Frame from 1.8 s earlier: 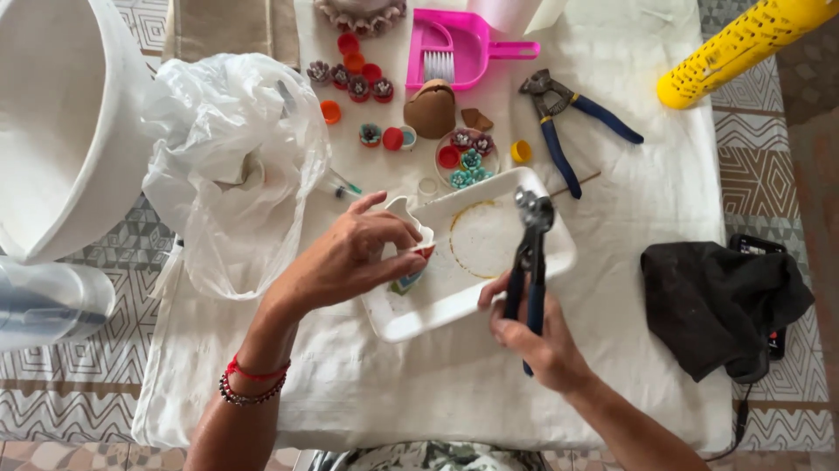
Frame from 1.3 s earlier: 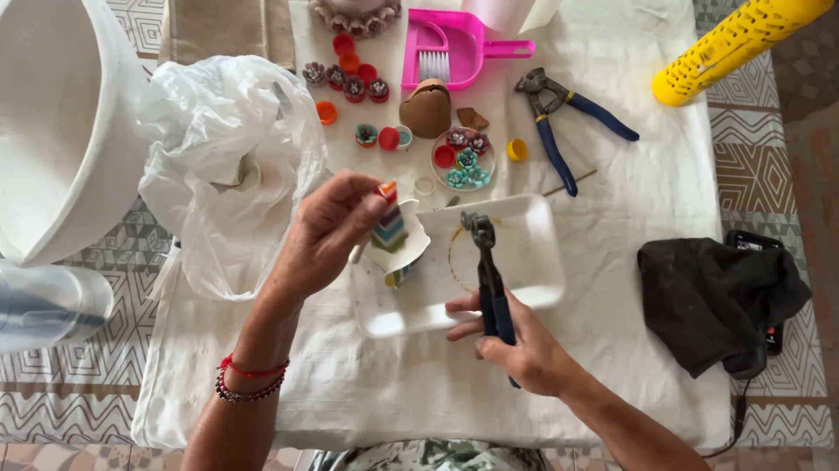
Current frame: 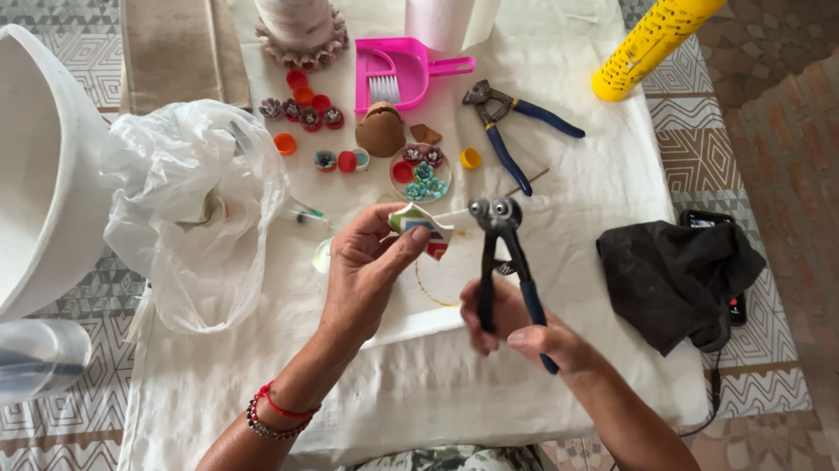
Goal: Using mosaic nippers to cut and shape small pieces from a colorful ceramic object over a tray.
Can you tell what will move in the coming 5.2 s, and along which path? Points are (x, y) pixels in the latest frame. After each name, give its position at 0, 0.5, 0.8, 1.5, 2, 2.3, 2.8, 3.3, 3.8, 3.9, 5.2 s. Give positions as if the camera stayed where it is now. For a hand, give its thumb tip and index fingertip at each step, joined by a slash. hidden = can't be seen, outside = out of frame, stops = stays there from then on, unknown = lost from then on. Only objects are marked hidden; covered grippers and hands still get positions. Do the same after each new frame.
black wheeled mosaic nippers: (505, 262) (502, 261) (484, 294) (473, 296) (480, 303) (481, 303) (477, 304) (474, 306) stops
small striped ceramic shard: (421, 229) (428, 241) (425, 238) (426, 257) (426, 257) (429, 261) (428, 264) (427, 268) stops
left hand: (431, 231)/(425, 209) (437, 250)/(421, 207) (428, 258)/(420, 205) (424, 247)/(411, 242) (436, 252)/(432, 246) (439, 256)/(432, 251) (441, 260)/(433, 254) (438, 261)/(430, 261) stops
right hand: (512, 350)/(463, 301) (507, 342)/(470, 301) (493, 362)/(456, 324) (491, 368)/(447, 338) (502, 368)/(463, 348) (501, 368)/(461, 348) (497, 369)/(467, 354) (493, 367)/(469, 357) (486, 371)/(470, 359) (487, 371)/(470, 359) (482, 372)/(463, 361)

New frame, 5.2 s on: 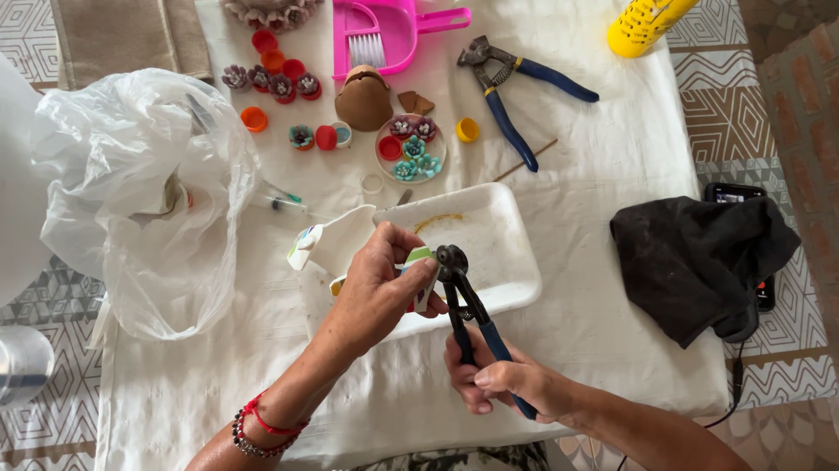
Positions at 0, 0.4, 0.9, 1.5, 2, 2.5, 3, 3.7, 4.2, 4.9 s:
right hand: (480, 381)/(459, 366) (485, 386)/(450, 362) (485, 389)/(451, 365) (486, 392)/(457, 369) (485, 391)/(461, 371) (481, 392)/(460, 370) (486, 393)/(445, 364) (478, 388)/(462, 369) (479, 387)/(463, 366) (485, 395)/(440, 354)

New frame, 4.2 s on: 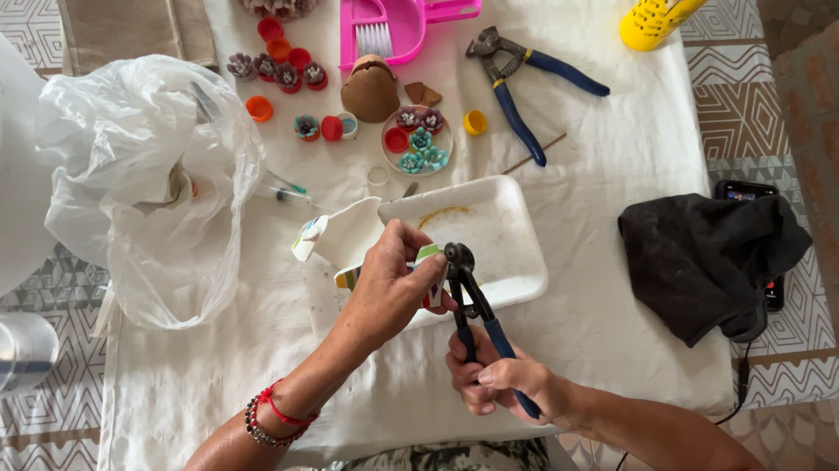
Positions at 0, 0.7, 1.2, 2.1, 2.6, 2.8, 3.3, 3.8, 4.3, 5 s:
right hand: (483, 382)/(467, 361) (490, 391)/(444, 349) (492, 392)/(457, 365) (486, 393)/(466, 368) (488, 394)/(454, 366) (493, 397)/(453, 365) (491, 391)/(466, 367) (492, 390)/(467, 365) (495, 391)/(450, 364) (485, 383)/(468, 365)

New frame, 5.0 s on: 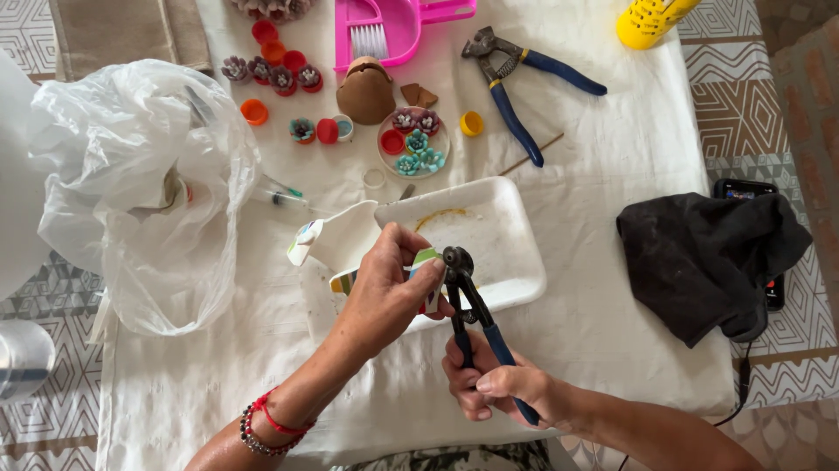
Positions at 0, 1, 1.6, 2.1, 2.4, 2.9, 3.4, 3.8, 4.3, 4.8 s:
right hand: (482, 386)/(465, 367) (489, 392)/(448, 362) (490, 394)/(467, 369) (490, 394)/(470, 369) (491, 397)/(451, 370) (489, 399)/(456, 371) (493, 396)/(471, 370) (493, 396)/(472, 371) (492, 401)/(458, 376) (488, 396)/(465, 371)

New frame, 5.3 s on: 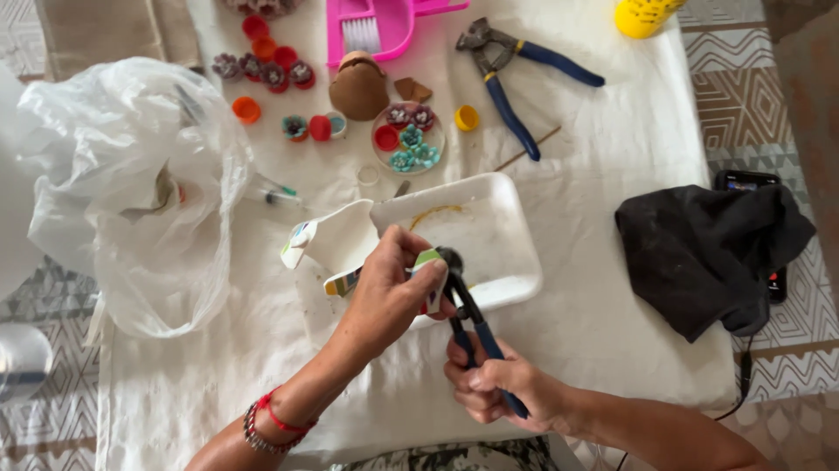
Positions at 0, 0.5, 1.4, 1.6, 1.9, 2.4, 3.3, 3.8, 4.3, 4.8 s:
black wheeled mosaic nippers: (467, 311) (485, 310) (477, 312) (477, 312) (476, 314) (478, 315) (480, 308) (564, 274) (555, 246) (541, 253)
small striped ceramic shard: (429, 273) (433, 264) (428, 265) (428, 265) (427, 266) (429, 266) (429, 265) (434, 260) (466, 294) (453, 265)
left hand: (443, 263)/(426, 263) (438, 256)/(431, 248) (439, 258)/(426, 250) (438, 261)/(428, 252) (438, 261)/(427, 250) (439, 263)/(428, 253) (443, 263)/(430, 251) (448, 270)/(444, 235) (456, 307)/(478, 284) (455, 283)/(449, 250)
right hand: (472, 382)/(470, 364) (495, 392)/(466, 362) (497, 401)/(446, 358) (495, 398)/(443, 357) (497, 400)/(448, 364) (498, 404)/(456, 370) (481, 384)/(477, 367) (543, 341)/(526, 286) (536, 283)/(582, 224) (471, 165)/(463, 153)

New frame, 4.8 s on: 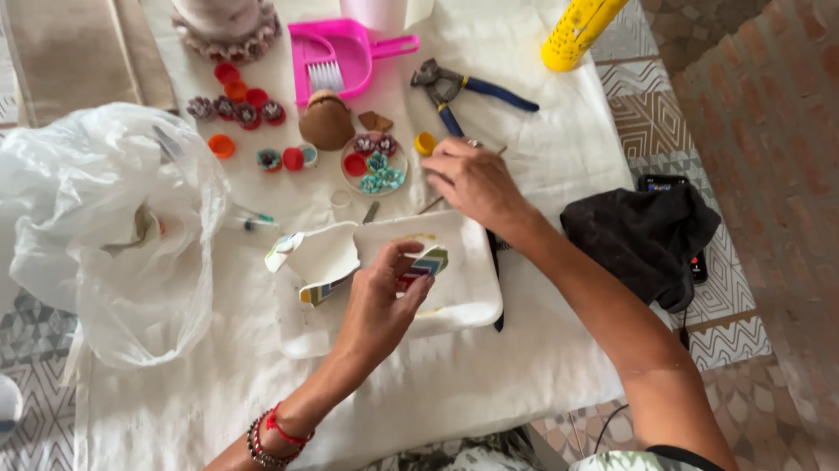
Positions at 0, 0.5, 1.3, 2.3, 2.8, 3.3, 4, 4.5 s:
small striped ceramic shard: (425, 264) (435, 273) (391, 243) (410, 259) (398, 257) (404, 267) (398, 258) (393, 258)
steel tile pincers with blue and yellow handles: (458, 99) (458, 99) (458, 99) (480, 87) (509, 226) (494, 243) (482, 245) (479, 252)
left hand: (427, 281)/(420, 252) (446, 283)/(435, 269) (394, 247)/(391, 248) (416, 257)/(406, 239) (418, 265)/(408, 248) (434, 272)/(410, 240) (424, 260)/(401, 227) (421, 264)/(399, 221)
right hand: (432, 179)/(424, 169) (427, 167)/(426, 159) (462, 225)/(449, 217) (508, 132)/(521, 91) (508, 241)/(515, 224) (511, 227)/(522, 212) (501, 231)/(509, 218) (495, 242)/(510, 231)

